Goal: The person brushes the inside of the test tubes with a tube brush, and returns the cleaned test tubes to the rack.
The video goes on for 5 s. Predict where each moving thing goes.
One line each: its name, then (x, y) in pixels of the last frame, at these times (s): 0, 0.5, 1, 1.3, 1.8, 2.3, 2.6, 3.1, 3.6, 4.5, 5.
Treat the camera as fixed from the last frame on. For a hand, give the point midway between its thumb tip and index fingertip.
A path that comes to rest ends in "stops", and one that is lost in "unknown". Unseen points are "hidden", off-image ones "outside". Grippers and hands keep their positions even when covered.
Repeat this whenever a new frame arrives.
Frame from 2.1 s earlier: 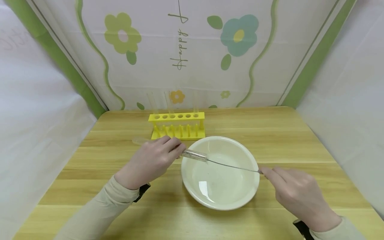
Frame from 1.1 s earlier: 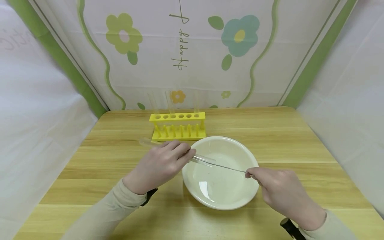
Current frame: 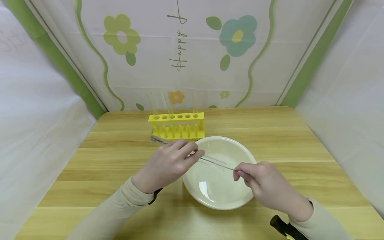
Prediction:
wire test tube brush: (200, 157) (203, 153) (213, 155) (216, 156) (232, 165) (253, 171) (252, 171) (251, 171) (251, 168) (241, 167) (239, 168)
clear glass test tube: (188, 151) (184, 146) (178, 140) (175, 139) (173, 141) (161, 134) (169, 135) (182, 94) (185, 95) (188, 109) hidden
left hand: (196, 151) (194, 146) (189, 143) (186, 142) (179, 143) (169, 138) (180, 141) (186, 94) (188, 92) (189, 101) (197, 100)
right hand: (239, 178) (249, 177) (259, 178) (263, 178) (275, 184) (298, 185) (297, 185) (295, 185) (292, 182) (274, 176) (270, 175)

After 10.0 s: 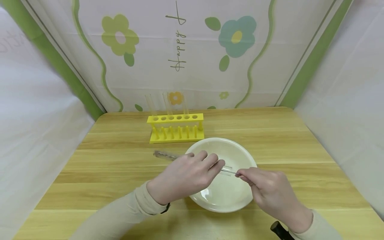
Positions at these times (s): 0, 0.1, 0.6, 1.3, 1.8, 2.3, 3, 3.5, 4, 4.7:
wire test tube brush: (201, 165) (201, 165) (197, 168) (196, 165) (206, 164) (215, 166) (219, 166) (213, 161) (206, 164) (190, 156)
clear glass test tube: (194, 163) (194, 163) (186, 165) (184, 161) (174, 155) (169, 154) (168, 154) (163, 157) (171, 158) (182, 154)
left hand: (212, 163) (211, 163) (206, 168) (200, 161) (192, 157) (188, 156) (186, 156) (180, 154) (189, 156) (200, 154)
right hand: (241, 177) (242, 174) (244, 168) (242, 173) (254, 177) (259, 180) (263, 179) (264, 169) (258, 171) (232, 171)

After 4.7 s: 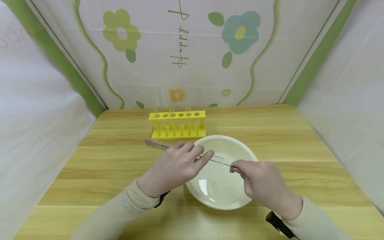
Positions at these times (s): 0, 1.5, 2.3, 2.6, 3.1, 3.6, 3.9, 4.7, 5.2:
wire test tube brush: (193, 154) (215, 156) (223, 160) (222, 159) (219, 165) (203, 161) (196, 157) (195, 154) (205, 152)
clear glass test tube: (185, 151) (172, 139) (169, 140) (166, 146) (166, 149) (180, 152) (187, 153) (186, 150) (182, 144)
left hand: (203, 152) (190, 144) (185, 143) (184, 146) (188, 151) (200, 153) (205, 155) (206, 153) (200, 148)
right hand: (235, 169) (264, 180) (269, 180) (276, 167) (272, 173) (253, 170) (246, 170) (240, 173) (252, 176)

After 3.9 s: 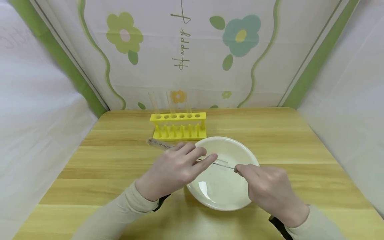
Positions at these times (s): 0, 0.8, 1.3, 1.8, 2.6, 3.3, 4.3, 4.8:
wire test tube brush: (197, 158) (196, 155) (206, 153) (215, 153) (225, 157) (252, 164) (252, 168) hidden
clear glass test tube: (188, 153) (187, 150) (183, 145) (176, 137) (172, 137) (164, 132) (194, 100) hidden
left hand: (206, 155) (207, 154) (201, 148) (196, 144) (185, 140) (181, 142) (201, 98) unknown
right hand: (245, 170) (240, 174) (251, 177) (262, 177) (268, 177) (296, 181) (295, 185) unknown

